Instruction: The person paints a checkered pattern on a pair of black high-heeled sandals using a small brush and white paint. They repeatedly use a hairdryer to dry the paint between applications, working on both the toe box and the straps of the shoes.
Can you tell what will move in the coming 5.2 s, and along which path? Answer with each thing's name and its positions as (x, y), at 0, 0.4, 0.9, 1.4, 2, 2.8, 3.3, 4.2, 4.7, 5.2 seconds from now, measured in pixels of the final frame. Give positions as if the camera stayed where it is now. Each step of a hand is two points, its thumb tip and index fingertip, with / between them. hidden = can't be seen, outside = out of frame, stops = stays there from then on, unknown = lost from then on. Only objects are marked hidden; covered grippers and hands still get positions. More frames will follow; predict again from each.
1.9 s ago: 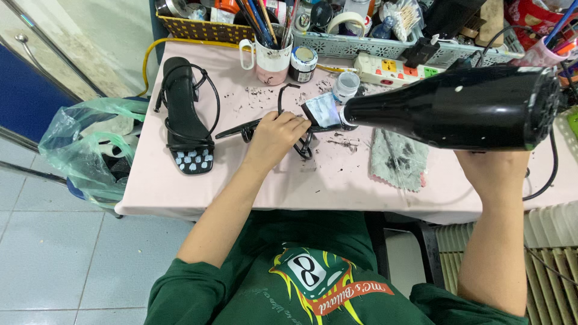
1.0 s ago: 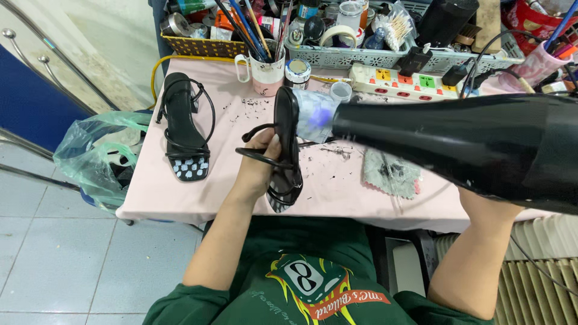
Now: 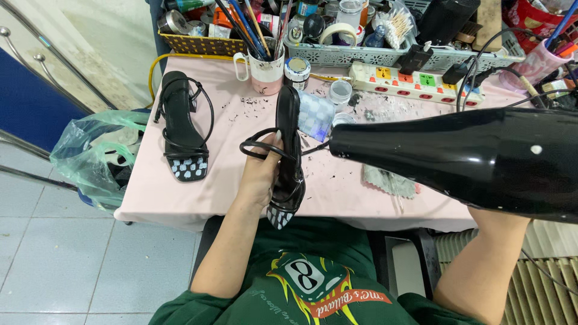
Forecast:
black high-heeled sandal: (288, 155) (289, 149) (281, 135) (279, 131) (278, 135) (287, 135) (274, 138) (287, 134) (284, 130) (284, 129)
black hairdryer: (483, 161) (496, 152) (493, 138) (489, 137) (457, 132) (442, 112) stops
small clear-handled paintbrush: (388, 183) (388, 183) (388, 183) (388, 183) (388, 183) (388, 183) (392, 168) (422, 123) (388, 122) (387, 122)
round paint jar lid: (342, 120) (342, 120) (342, 120) (342, 120) (342, 120) (342, 120) (342, 120) (342, 120) (342, 120) (350, 141)
left hand: (280, 142)/(284, 137) (290, 161)/(286, 145) (288, 145)/(301, 138) (287, 143)/(303, 138) (287, 146)/(299, 141) (291, 142)/(287, 129) (271, 114)/(276, 120) (288, 120)/(274, 110) (284, 117)/(269, 111) (282, 115)/(269, 110)
right hand: (460, 164)/(488, 146) (480, 162)/(525, 141) (475, 168)/(504, 145) (476, 155)/(492, 135) (439, 157)/(456, 145) (433, 140)/(439, 138) (387, 166)/(401, 159) (415, 126)/(409, 117) (375, 114)/(377, 121) (373, 118)/(378, 126)

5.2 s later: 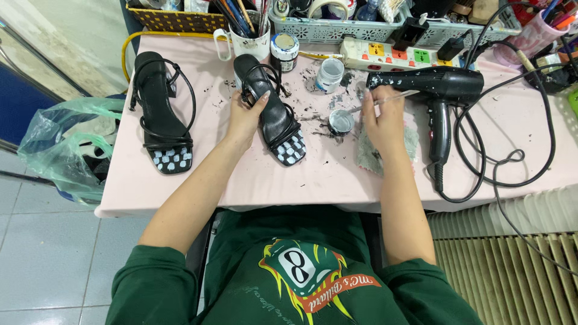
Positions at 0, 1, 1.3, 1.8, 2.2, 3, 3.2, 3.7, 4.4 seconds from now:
small clear-handled paintbrush: (381, 101) (370, 96) (366, 100) (370, 109) (389, 135) (314, 164) (312, 164) (308, 163) (314, 158)
round paint jar lid: (340, 122) (333, 113) (337, 117) (335, 111) (328, 101) stops
left hand: (267, 94)/(252, 89) (271, 99)/(260, 90) (271, 100)/(260, 91) stops
right hand: (365, 96)/(370, 105) (359, 92)/(366, 101) (351, 100)/(357, 103) (355, 101)/(362, 104) (361, 121)/(370, 120) (296, 160)/(305, 159) (295, 160)/(305, 159) (294, 159)/(301, 157) (301, 156)/(308, 155)

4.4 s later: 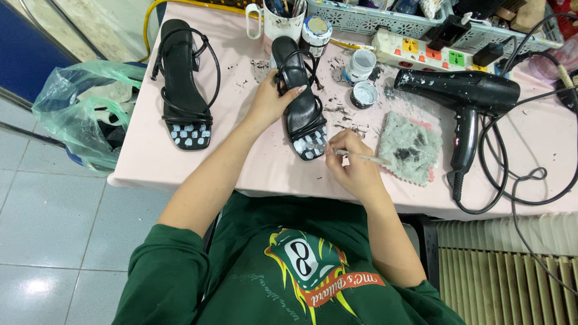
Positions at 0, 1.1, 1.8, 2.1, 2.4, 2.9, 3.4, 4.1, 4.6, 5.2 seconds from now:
small clear-handled paintbrush: (352, 154) (353, 153) (351, 160) (350, 162) (357, 161) (365, 166) (365, 159) (368, 158) (365, 148) (363, 146)
right hand: (327, 149)/(335, 149) (330, 149)/(338, 145) (326, 157)/(334, 155) (325, 161)/(333, 157) (334, 155)/(344, 155) (329, 159)/(338, 155) (338, 158)/(346, 154) (342, 156)/(351, 153) (341, 145)/(348, 142) (335, 143)/(345, 140)

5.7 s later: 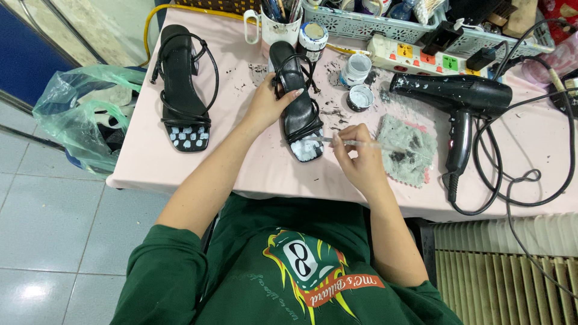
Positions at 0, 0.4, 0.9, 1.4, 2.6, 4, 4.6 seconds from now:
small clear-handled paintbrush: (363, 144) (364, 135) (375, 134) (366, 139) (376, 141) (365, 154) (363, 154)
right hand: (335, 138)/(343, 138) (342, 128)/(349, 137) (357, 127)/(364, 135) (342, 131)/(350, 137) (358, 134)/(366, 140) (344, 153)/(352, 150) (340, 154)/(347, 151)

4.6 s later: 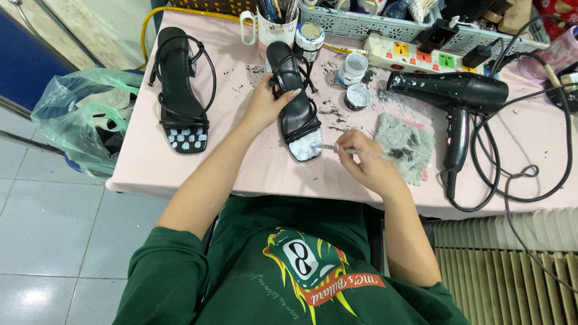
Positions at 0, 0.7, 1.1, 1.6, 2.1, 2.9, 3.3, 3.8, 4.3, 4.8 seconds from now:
black high-heeled sandal: (294, 101) (295, 102) (294, 101) (294, 102) (295, 102) (294, 102) (294, 101) (293, 99) (282, 76) (255, 105)
small clear-handled paintbrush: (361, 153) (369, 150) (367, 157) (369, 158) (359, 163) (366, 163) (376, 154) (439, 153) (418, 167) (418, 167)
left hand: (296, 93)/(278, 76) (296, 93)/(278, 75) (296, 93)/(279, 75) (296, 93)/(280, 76) (295, 94)/(279, 76) (295, 93)/(279, 76) (296, 93)/(279, 76) (294, 87)/(281, 71) (284, 74)/(267, 73) (276, 103)/(268, 91)
right hand: (338, 152)/(345, 150) (346, 146)/(354, 145) (344, 154)/(352, 149) (343, 151)/(351, 153) (335, 159)/(344, 160) (340, 158)/(351, 157) (351, 148)/(358, 145) (405, 134)/(413, 131) (455, 143)/(485, 127) (452, 125)/(459, 125)

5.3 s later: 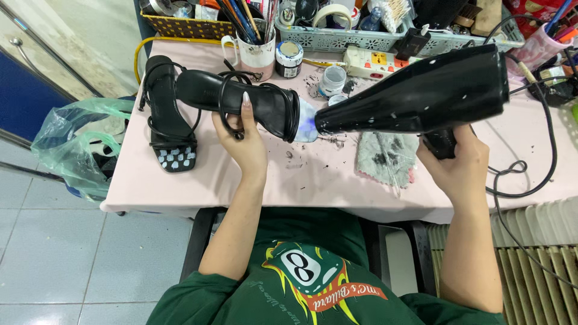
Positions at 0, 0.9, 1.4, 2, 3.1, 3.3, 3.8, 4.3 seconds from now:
black hairdryer: (429, 93) (417, 114) (412, 117) (418, 123) (402, 126) (414, 118) stops
right hand: (423, 141)/(439, 122) (420, 149)/(432, 147) (406, 143)/(422, 135) (412, 149)/(429, 135) (407, 151)/(420, 142) (410, 140)/(427, 130) (407, 137)/(424, 124) (407, 138)/(426, 119)

